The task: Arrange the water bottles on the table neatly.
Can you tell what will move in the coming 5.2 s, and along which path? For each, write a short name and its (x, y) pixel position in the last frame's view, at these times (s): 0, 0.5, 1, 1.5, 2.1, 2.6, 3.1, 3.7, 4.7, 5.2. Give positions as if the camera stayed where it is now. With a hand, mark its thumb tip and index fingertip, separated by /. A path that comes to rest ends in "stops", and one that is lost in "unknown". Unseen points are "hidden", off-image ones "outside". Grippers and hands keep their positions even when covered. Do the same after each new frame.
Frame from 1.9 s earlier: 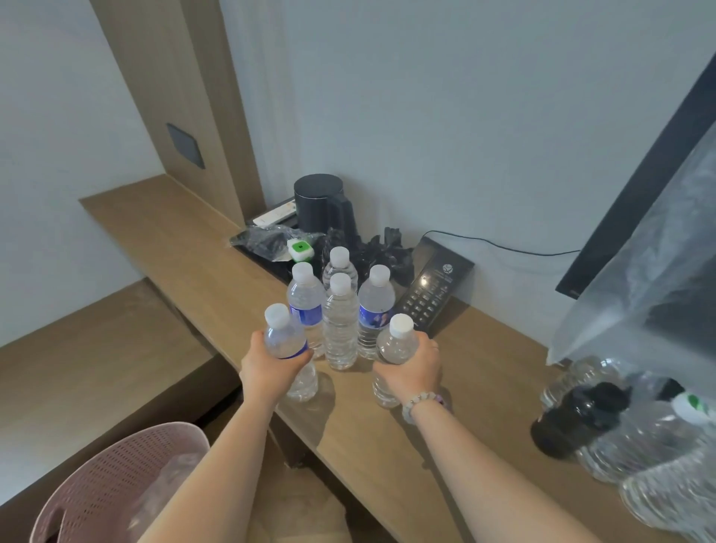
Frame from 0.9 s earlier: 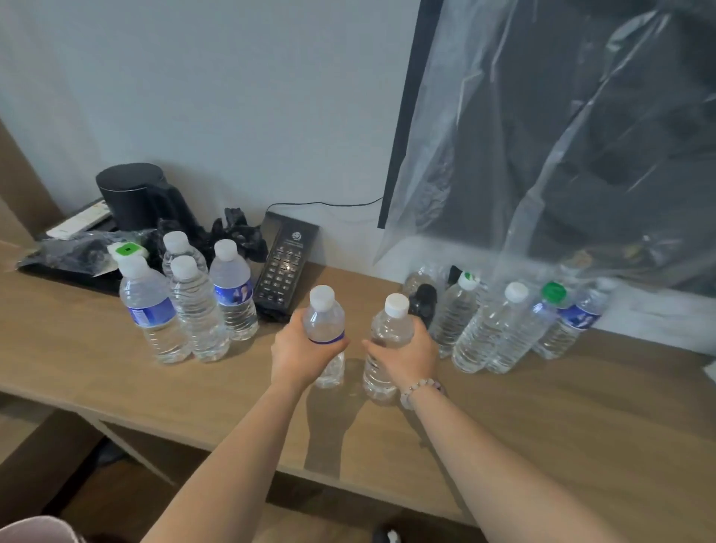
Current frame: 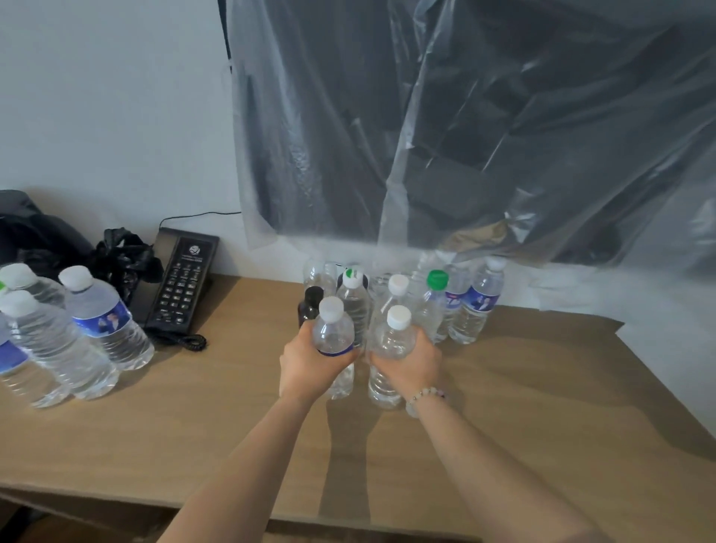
water bottle with blue label: (335, 345) (400, 348) (429, 352) (435, 351) (417, 354) (419, 357) (419, 357) (419, 357) (466, 370) (476, 348)
clear unlabeled water bottle: (392, 356) (456, 357) (480, 351) (471, 344) (466, 346) (466, 346) (454, 327) stops
left hand: (363, 347)/(329, 321) (425, 354)/(392, 327) (455, 357)/(418, 326) (462, 355)/(422, 329) (426, 389)/(400, 368) (378, 402)/(370, 403) (378, 403)/(366, 401) (405, 409)/(372, 398) (414, 413)/(375, 397) (412, 413)/(373, 398)
right hand: (367, 352)/(399, 327) (437, 351)/(463, 332) (463, 342)/(485, 329) (459, 342)/(474, 319) (455, 379)/(491, 364) (462, 377)/(468, 384) (450, 362)/(455, 368) (440, 378)/(444, 377) (452, 381)/(480, 366) (462, 359)/(487, 345)

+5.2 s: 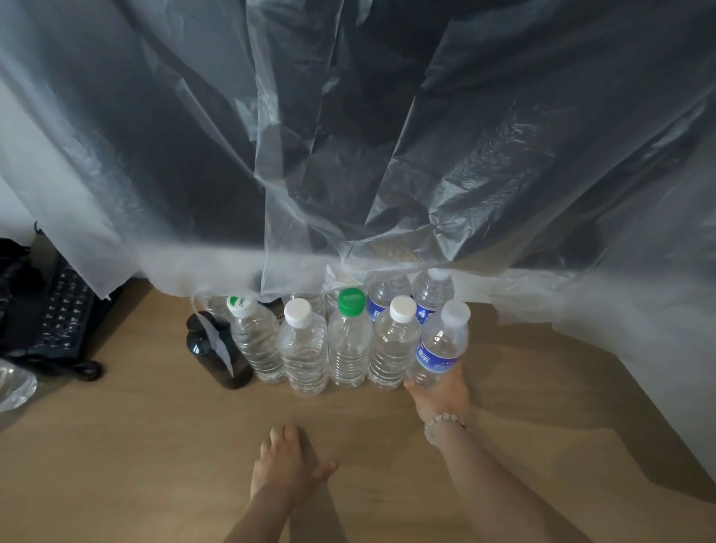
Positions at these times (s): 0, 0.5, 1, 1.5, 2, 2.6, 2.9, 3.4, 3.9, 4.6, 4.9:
water bottle with blue portrait label: (13, 385) (13, 385) (13, 385) (13, 385) (13, 385) (13, 385) (13, 385) outside outside outside outside
left hand: (339, 452)/(298, 429) (339, 452)/(299, 428) (267, 452)/(245, 445) (21, 501)/outside outside outside outside outside outside outside outside
right hand: (404, 380)/(437, 359) (403, 386)/(437, 359) (351, 431)/(355, 409) (101, 443)/(87, 406) outside outside outside outside outside outside outside

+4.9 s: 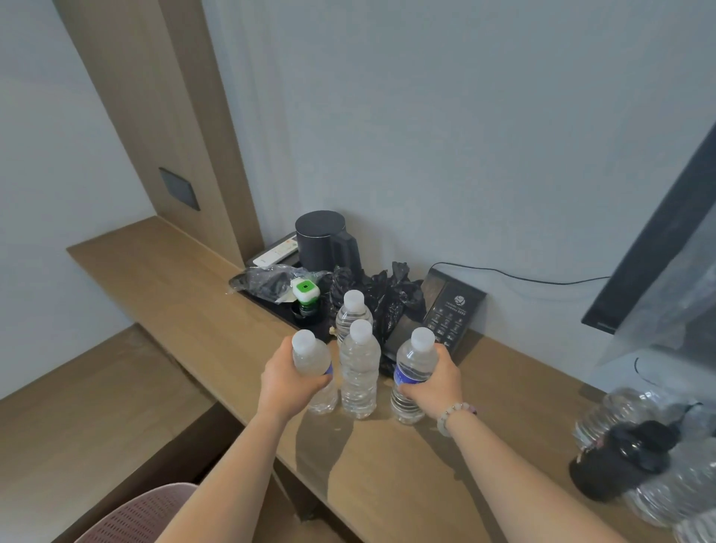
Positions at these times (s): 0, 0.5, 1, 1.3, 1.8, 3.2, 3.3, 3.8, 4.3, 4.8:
water bottle with blue label: (314, 372) (339, 411) (442, 441) (505, 461) (619, 503) (652, 502) (654, 503) (652, 502) (652, 495) (652, 495)
water bottle with blue portrait label: (414, 375) (445, 411) (526, 466) (588, 495) outside outside outside outside outside outside
left hand: (333, 375)/(312, 346) (359, 411)/(339, 377) (466, 449)/(446, 409) (535, 473)/(512, 436) (660, 525)/(625, 476) (703, 536)/(640, 457) (704, 538)/(640, 458) (694, 532)/(636, 449) (569, 497)/(518, 435) (400, 484)/(365, 447)
right hand: (399, 386)/(417, 351) (423, 413)/(452, 384) (496, 466)/(539, 434) (551, 488)/(595, 461) (667, 540)/(715, 512) (676, 527)/outside (678, 527)/outside (676, 526)/outside outside (500, 487)/(492, 455)

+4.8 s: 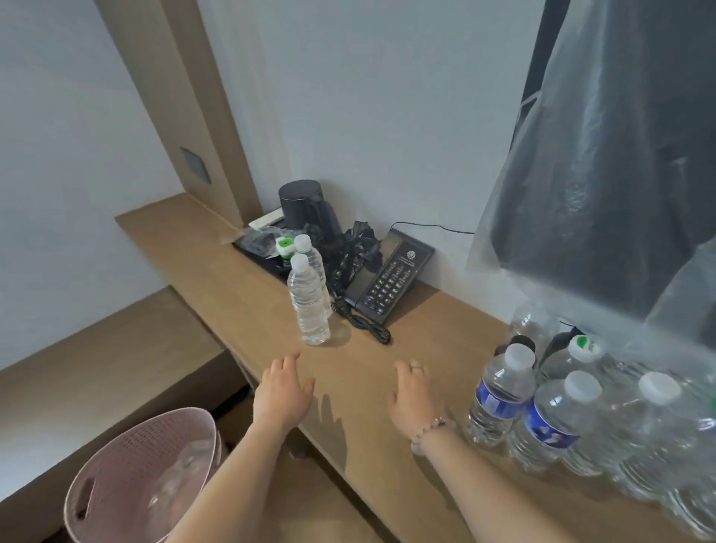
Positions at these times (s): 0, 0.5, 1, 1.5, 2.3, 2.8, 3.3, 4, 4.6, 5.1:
clear unlabeled water bottle: (308, 300) (308, 300) (310, 299) (288, 305) (257, 311) (295, 306) (346, 334) (439, 426) (548, 491) (618, 525)
clear unlabeled water bottle: (312, 265) (312, 265) (312, 265) (312, 265) (315, 283) (350, 304) (411, 341) (495, 436) (630, 517) outside
left hand: (312, 372)/(294, 347) (303, 296)/(280, 272) (324, 303)/(294, 269) (303, 301)/(279, 285) (272, 309)/(246, 293) (311, 306)/(288, 284) (365, 336)/(339, 309) (471, 431)/(423, 382) (585, 504)/(529, 429) outside/(591, 455)
right hand: (392, 383)/(393, 362) (348, 267)/(340, 249) (343, 270)/(340, 246) (307, 271)/(332, 244) (294, 275)/(322, 257) (329, 296)/(350, 280) (389, 328)/(415, 315) (472, 428)/(500, 402) (613, 507)/(664, 471) outside

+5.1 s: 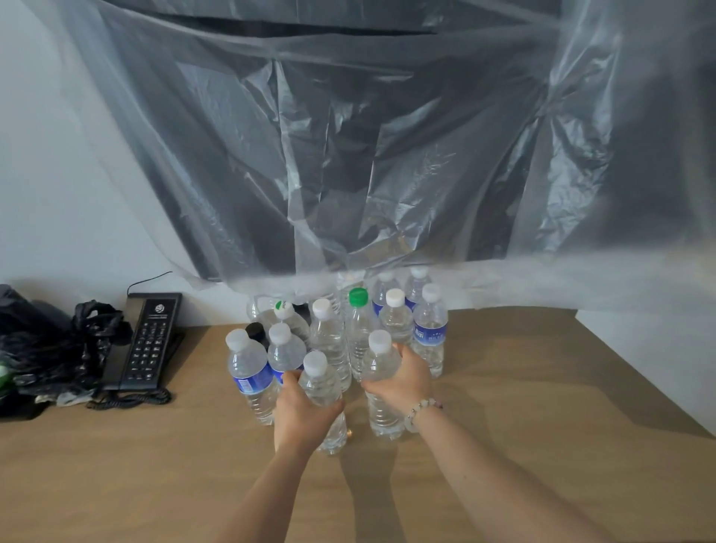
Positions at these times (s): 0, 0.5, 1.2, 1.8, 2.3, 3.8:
clear unlabeled water bottle: (323, 401) (335, 379) (331, 382) (329, 371) stops
clear unlabeled water bottle: (383, 383) (391, 381) (392, 385) (395, 385) (393, 386) (369, 365)
left hand: (344, 397)/(304, 372) (359, 376)/(314, 357) (333, 406)/(313, 412) (354, 416)/(351, 422) (333, 436)/(306, 427) (328, 449)/(283, 434)
right hand: (363, 384)/(381, 349) (370, 381)/(387, 348) (371, 391)/(384, 360) (375, 393)/(389, 363) (370, 392)/(391, 355) (366, 432)/(371, 409)

